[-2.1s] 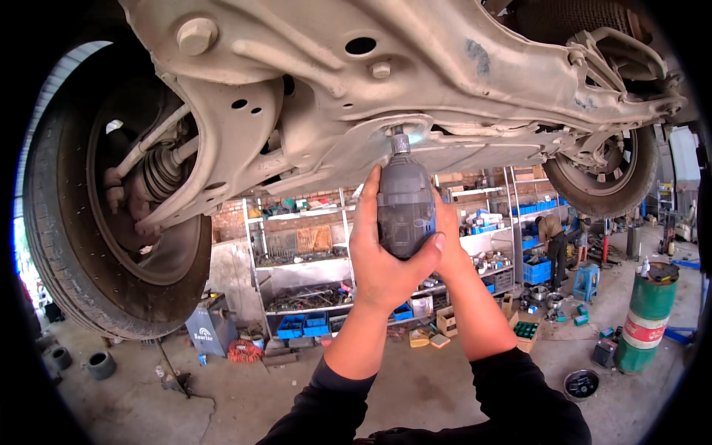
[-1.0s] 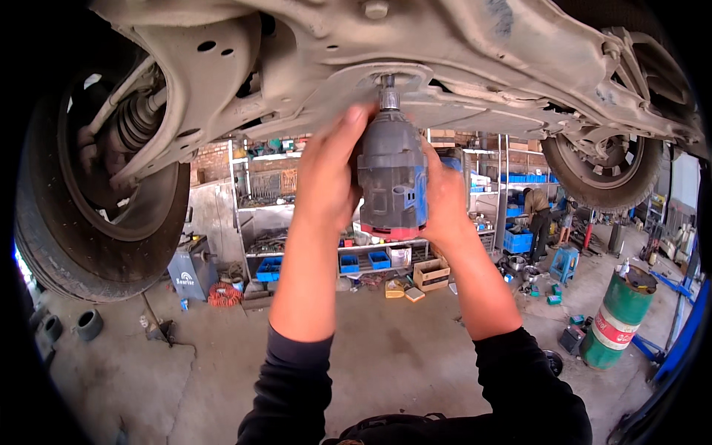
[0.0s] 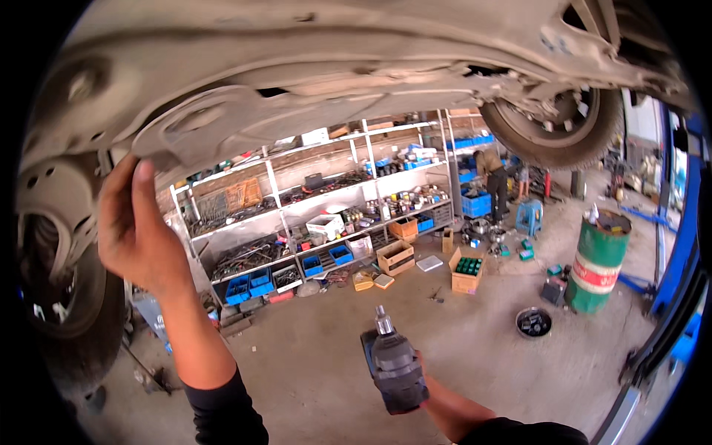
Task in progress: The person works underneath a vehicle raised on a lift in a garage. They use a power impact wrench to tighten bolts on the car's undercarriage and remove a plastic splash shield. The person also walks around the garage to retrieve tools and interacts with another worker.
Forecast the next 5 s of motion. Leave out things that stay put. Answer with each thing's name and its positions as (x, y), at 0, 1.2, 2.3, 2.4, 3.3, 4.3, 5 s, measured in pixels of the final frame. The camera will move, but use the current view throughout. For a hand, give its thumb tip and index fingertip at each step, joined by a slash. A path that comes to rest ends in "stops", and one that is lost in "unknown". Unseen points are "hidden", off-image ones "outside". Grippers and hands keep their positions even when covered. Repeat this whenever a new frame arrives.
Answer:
cordless impact wrench: (395, 367) (477, 392) (442, 358) (430, 359) (377, 334) (341, 311) (324, 282)
left hand: (143, 174)/(131, 163) (381, 110)/(362, 118) (311, 126)/(293, 133) (308, 124)/(290, 132) (274, 165)/(268, 162) (284, 136)/(294, 129) (246, 234)/(246, 232)
right hand: (393, 348)/(381, 351) (470, 380)/(461, 381) (434, 354)/(429, 349) (420, 357)/(417, 350) (372, 323)/(366, 326) (335, 307)/(331, 310) (317, 284)/(312, 280)

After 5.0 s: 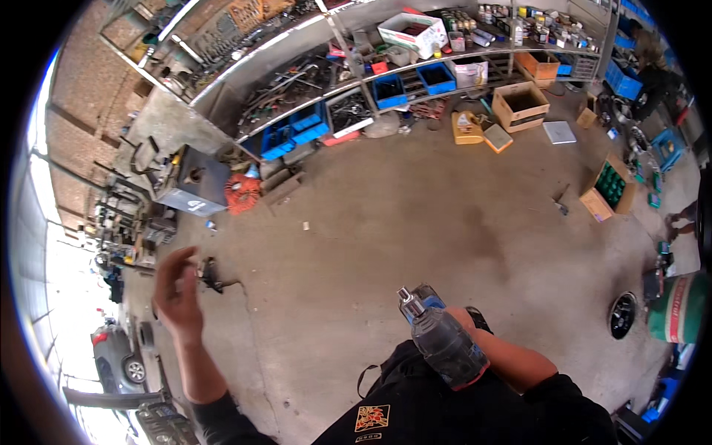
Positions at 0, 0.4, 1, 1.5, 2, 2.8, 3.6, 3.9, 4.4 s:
cordless impact wrench: (445, 343) (418, 216) (297, 101) (285, 61) (309, 45) (285, 62) (295, 114) (316, 165) (342, 286)
left hand: (190, 271)/(190, 253) (380, 155)/(414, 156) (275, 85)/(290, 85) (260, 46)/(277, 44) (281, 38)/(283, 36) (290, 30)/(291, 27) (375, 85)/(383, 83) (414, 129)/(424, 129) (472, 302)/(481, 309)
right hand: (425, 339)/(416, 319) (411, 241)/(402, 228) (309, 118)/(299, 115) (293, 78)/(292, 79) (301, 50)/(303, 51) (275, 66)/(292, 59) (286, 108)/(315, 111) (318, 154)/(341, 165) (356, 297)/(364, 290)

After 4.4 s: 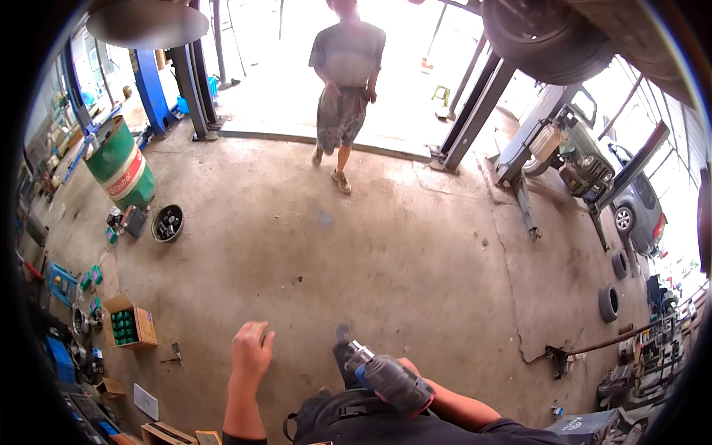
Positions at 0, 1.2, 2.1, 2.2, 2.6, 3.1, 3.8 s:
cordless impact wrench: (392, 382) (354, 146) (328, 116) (326, 112) (321, 115) (300, 115) (223, 114)
left hand: (271, 335)/(266, 325) (293, 146)/(289, 145) outside outside outside (148, 18)/(135, 33) outside
right hand: (379, 370)/(371, 374) (346, 147)/(347, 145) (330, 119)/(320, 120) (326, 114)/(318, 116) (315, 116)/(315, 120) (288, 116)/(291, 121) (219, 114)/(215, 119)

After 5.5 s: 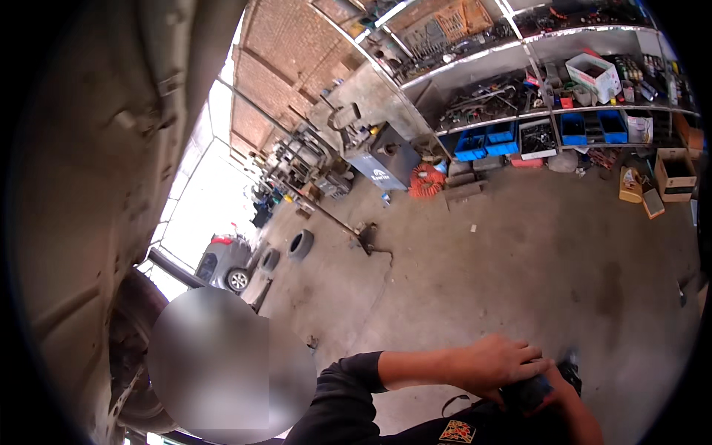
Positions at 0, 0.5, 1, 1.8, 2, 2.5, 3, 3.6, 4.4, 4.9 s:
cordless impact wrench: (527, 392) (529, 212) (484, 98) (484, 21) (491, 21) (494, 22) hidden hidden hidden hidden
left hand: (503, 400)/(546, 359) (528, 214)/(528, 185) (483, 103)/(474, 94) (483, 20)/(476, 16) (488, 17)/(482, 13) (489, 15)/(491, 12) (503, 32)/(503, 28) (513, 159)/(520, 162) (510, 246)/(514, 253) (484, 270)/(493, 273)
right hand: (511, 408)/(508, 373) (535, 232)/(525, 213) (556, 154)/(556, 154) (581, 153)/(589, 157) (582, 156)/(590, 159) (507, 192)/(513, 197) (484, 178)/(485, 184) (463, 183)/(458, 180) (446, 237)/(451, 238) (417, 273)/(416, 271)

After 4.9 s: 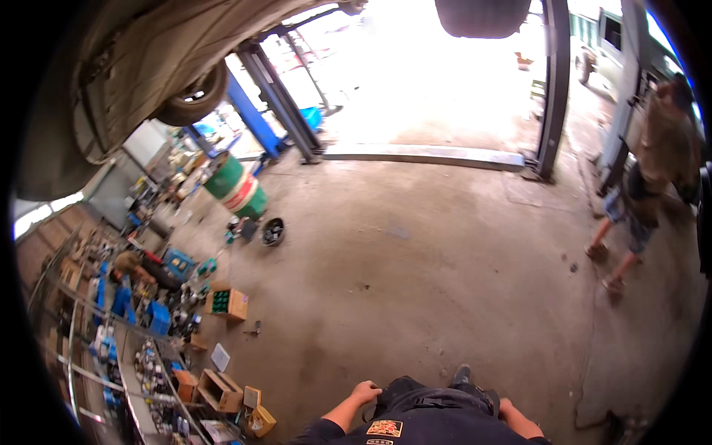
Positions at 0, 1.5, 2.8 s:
left hand: (382, 393)/(378, 390) (340, 287)/(337, 288) (416, 154)/(414, 156)
right hand: (487, 405)/(491, 407) (473, 296)/(477, 297) (510, 36)/(515, 37)

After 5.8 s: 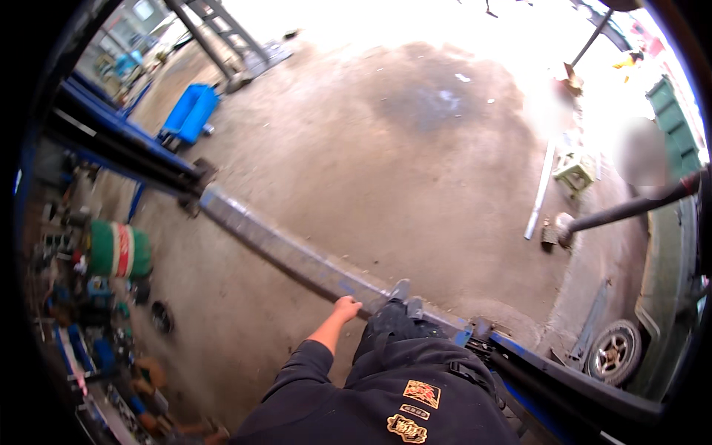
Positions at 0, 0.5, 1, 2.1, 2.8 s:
left hand: (360, 304)/(355, 305) (327, 324)/(325, 327) (236, 339)/(237, 341) (164, 308)/(166, 312) (118, 233)/(120, 235)

